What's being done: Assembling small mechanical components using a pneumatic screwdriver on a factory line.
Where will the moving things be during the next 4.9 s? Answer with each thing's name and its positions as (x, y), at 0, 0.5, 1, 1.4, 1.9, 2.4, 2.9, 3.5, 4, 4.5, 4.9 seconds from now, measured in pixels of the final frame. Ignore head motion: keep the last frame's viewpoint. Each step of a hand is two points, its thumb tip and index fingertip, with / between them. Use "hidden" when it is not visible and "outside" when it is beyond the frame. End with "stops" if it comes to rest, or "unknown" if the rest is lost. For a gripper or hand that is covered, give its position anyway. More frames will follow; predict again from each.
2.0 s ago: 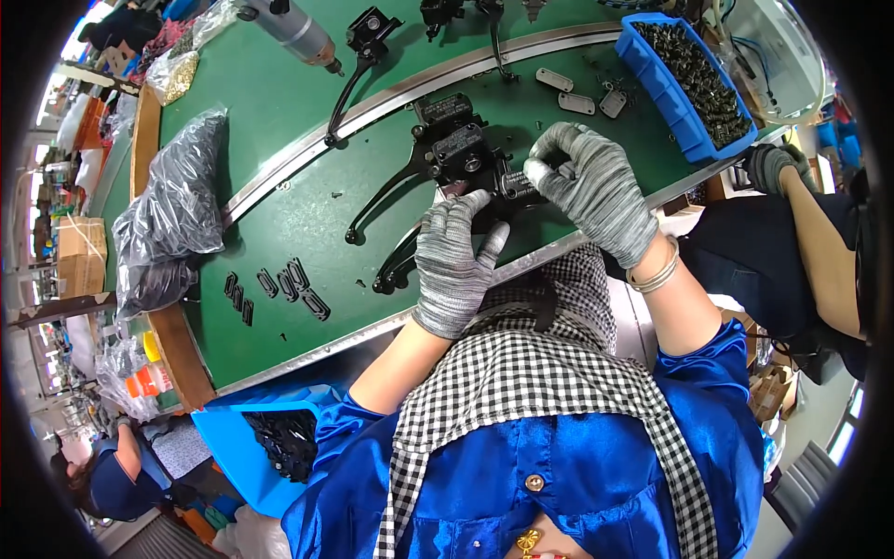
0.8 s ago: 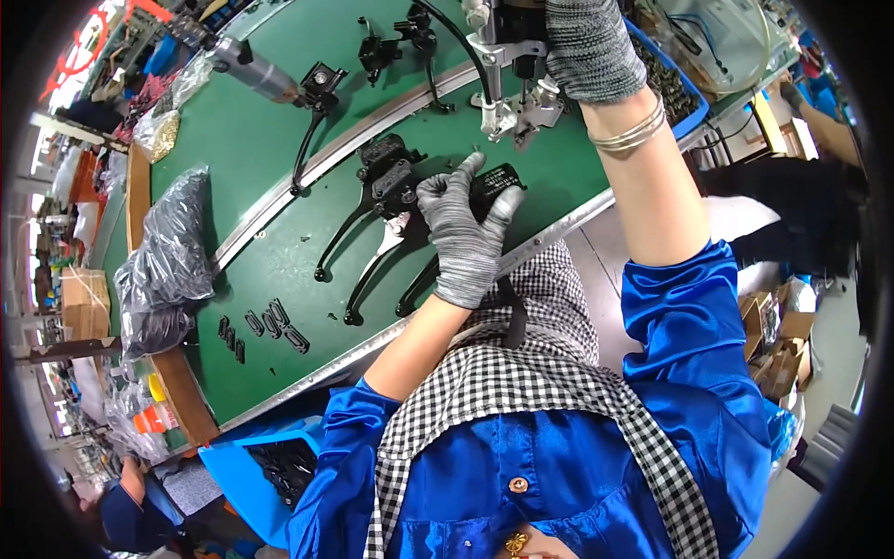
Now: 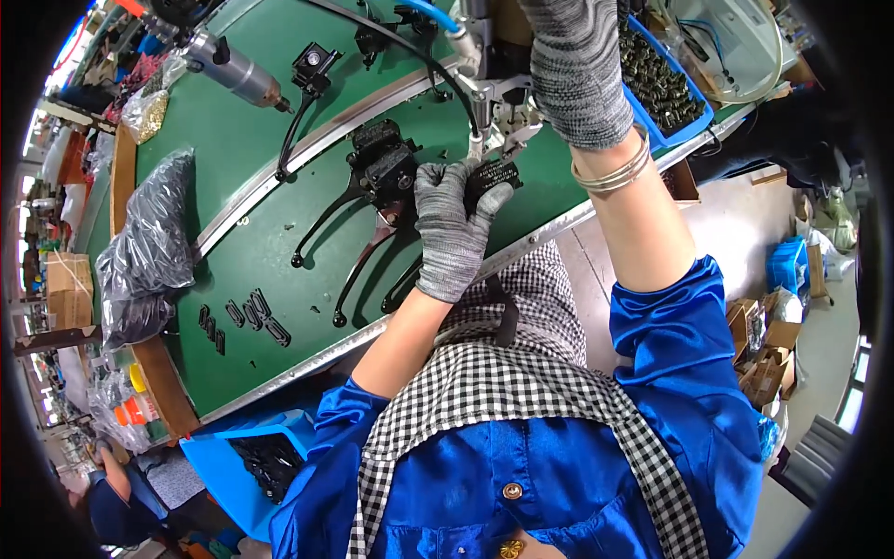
black brake lever assembly: (489, 179) (506, 163) (514, 164) (513, 160) (520, 156) (495, 175) stops
black brake lever assembly: (393, 182) (393, 182) (393, 182) (393, 182) (393, 182) (414, 176) (418, 178) (429, 175) (434, 173) (434, 164) (465, 163)
auto-feed screwdriver with hoses: (500, 63) (514, 40) (518, 60) (526, 66) (484, 5) (412, 39) (403, 49) (400, 44) (409, 71) (412, 71) outside
left hand: (510, 192)/(476, 156) (528, 174)/(486, 146) (533, 173)/(496, 143) (531, 172)/(492, 147) (532, 175)/(492, 146) (435, 181)/(401, 161) (436, 184)/(403, 162) (447, 181)/(409, 159) (457, 183)/(421, 153) (454, 175)/(413, 148) (401, 141)/(368, 119)

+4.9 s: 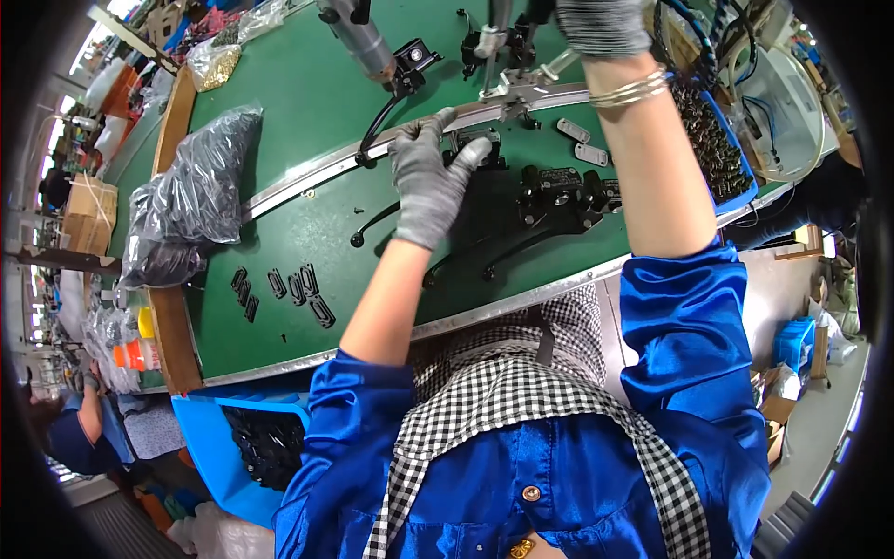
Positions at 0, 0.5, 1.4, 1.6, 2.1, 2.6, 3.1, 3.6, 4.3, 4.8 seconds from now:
black brake lever assembly: (598, 200) (598, 200) (598, 200) (598, 200) (598, 200) (598, 200) (598, 200) (544, 194) (467, 188) (462, 181)
black brake lever assembly: (550, 196) (550, 196) (550, 196) (550, 196) (550, 196) (550, 196) (550, 196) (465, 183) (357, 182) (357, 182)
black brake lever assembly: (472, 148) (477, 169) (486, 166) (489, 169) (490, 170) (491, 163) (401, 161) (359, 200) stops
auto-feed screwdriver with hoses: (528, 25) (514, 49) (510, 40) (507, 44) (509, 75) (508, 69) (613, 46) (608, 5) stops
silver pneumatic screwdriver: (359, 34) (359, 34) (359, 34) (359, 34) (359, 34) (359, 34) (359, 34) (359, 34) (330, 16) (381, 84)
left hand: (488, 156)/(460, 128) (490, 179)/(469, 151) (501, 176)/(474, 151) (510, 182)/(480, 150) (511, 185)/(481, 151) (507, 179)/(476, 149) (448, 172)/(406, 136) (464, 205)/(437, 169) (483, 201)/(450, 170) (481, 191)/(451, 169)
right hand: outside outside outside outside (456, 5)/outside outside (653, 80)/(658, 59) (542, 213)/(541, 167) (326, 55)/(349, 9) (372, 87)/(385, 79)

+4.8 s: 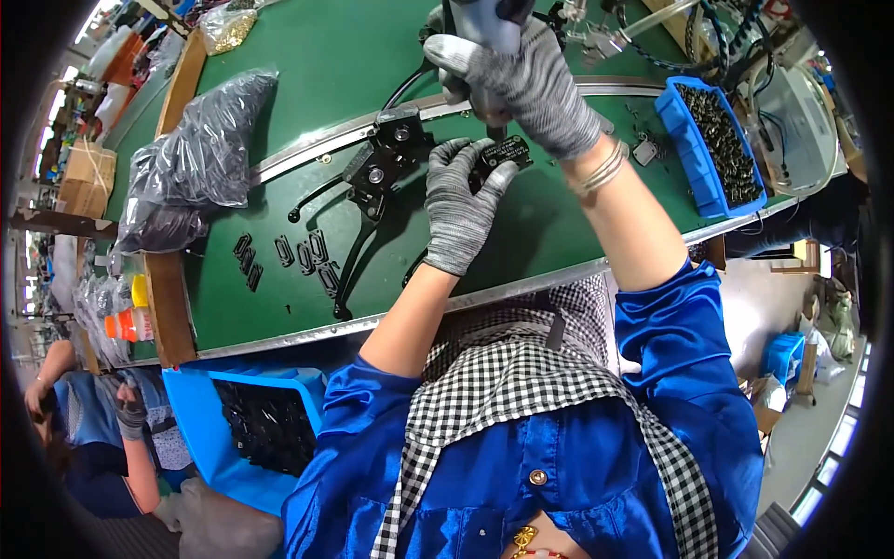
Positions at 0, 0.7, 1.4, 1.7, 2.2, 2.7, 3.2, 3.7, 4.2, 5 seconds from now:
black brake lever assembly: (500, 159) (489, 168) (496, 160) (500, 154) (451, 170) (139, 196) (82, 265) hidden hidden hidden
silver pneumatic screwdriver: (489, 35) (482, 55) (507, 74) (506, 44) outside stops
black brake lever assembly: (426, 59) (426, 59) (426, 59) (426, 59) (426, 59) (426, 59) (426, 59) (426, 59) (426, 59) (475, 116)
black brake lever assembly: (559, 34) (559, 34) (559, 34) (559, 34) (559, 34) (559, 34) (559, 34) (559, 34) (563, 29) (526, 148)
left hand: (514, 172)/(485, 147) (516, 171)/(488, 150) (521, 169)/(488, 146) (519, 170)/(486, 144) (398, 209)/(387, 189) (162, 248)/(154, 241) (81, 253)/(85, 251) (98, 207)/(101, 200) (192, 111)/(187, 93) (423, 165)/(414, 153)
right hand: (438, 46)/(445, 42) (433, 96)/(445, 55) (457, 75)/(468, 64) (455, 26)/(468, 9) (528, 119)/(548, 65) (546, 237)/(547, 211) (557, 235)/(557, 217) (542, 239)/(540, 217) (553, 78)/(563, 57) (506, 221)/(510, 215)

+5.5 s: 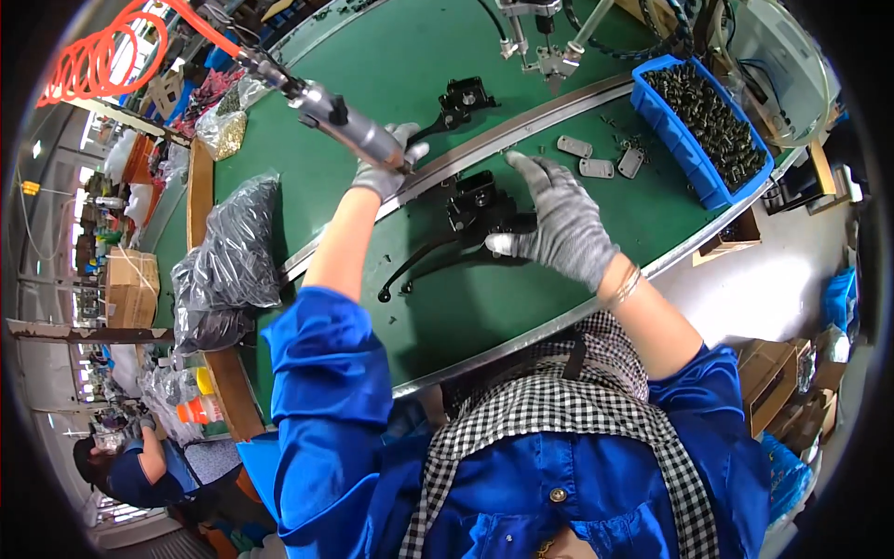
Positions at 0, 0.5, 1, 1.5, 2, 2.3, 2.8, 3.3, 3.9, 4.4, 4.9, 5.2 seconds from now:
black brake lever assembly: (461, 102) (364, 179) (474, 184) (481, 183) stops
black brake lever assembly: (520, 228) (524, 227) (547, 249) (550, 256) stops
small gray cover plate: (574, 145) (574, 145) (574, 145) (574, 145) (587, 111) (540, 147) (471, 223) (503, 192) hidden hidden hidden hidden
black reservoir cap: hidden hidden hidden hidden (350, 312) (350, 306) (422, 243) (490, 197) (510, 196) (503, 141) (472, 164) (469, 179)
left hand: (421, 145)/(410, 132) (350, 234)/(343, 228) (435, 245)/(428, 225) (352, 265)/(341, 249) (360, 321)/(335, 308) (362, 316)/(346, 295) (448, 242)/(436, 218) (498, 202)/(492, 186) (482, 193)/(486, 180) (461, 156)/(454, 138) (464, 178)/(463, 162) (465, 178)/(465, 168)
right hand: (506, 224)/(519, 160) (516, 246)/(508, 180) (539, 264)/(539, 198) (589, 153)/(596, 133) (605, 116)/(603, 109) (571, 144)/(563, 129) (487, 200)/(479, 194) (520, 191)/(511, 186) (538, 195)/(530, 169) (492, 138)/(487, 117) (484, 153)/(495, 144) (481, 163)/(491, 153)

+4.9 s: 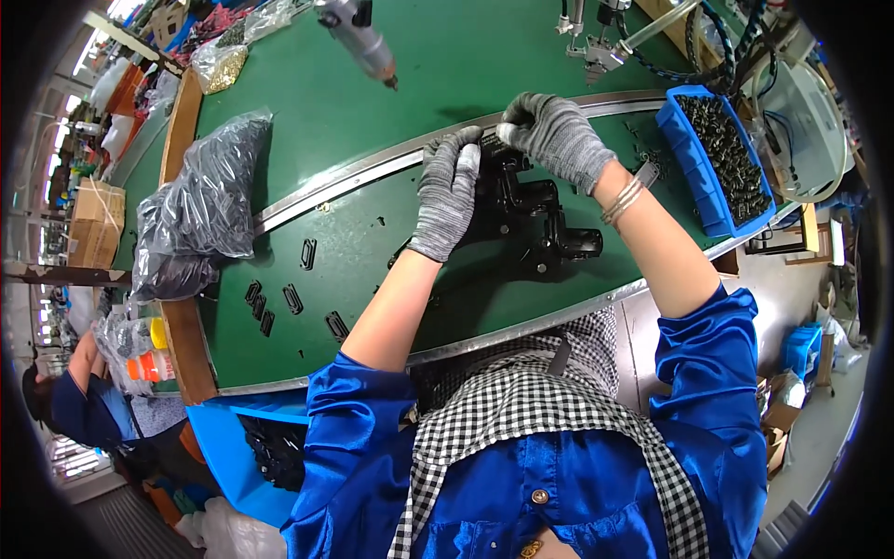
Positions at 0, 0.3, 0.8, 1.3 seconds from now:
black reservoir cap: (307, 253) (307, 253) (311, 247) (422, 255)
left hand: (475, 153)/(476, 136) (477, 153)/(477, 143) (316, 254)/(300, 250) (398, 257)/(395, 234)
right hand: (503, 131)/(514, 125) (499, 141)/(509, 133) (641, 145)/(637, 132) (625, 186)/(618, 167)

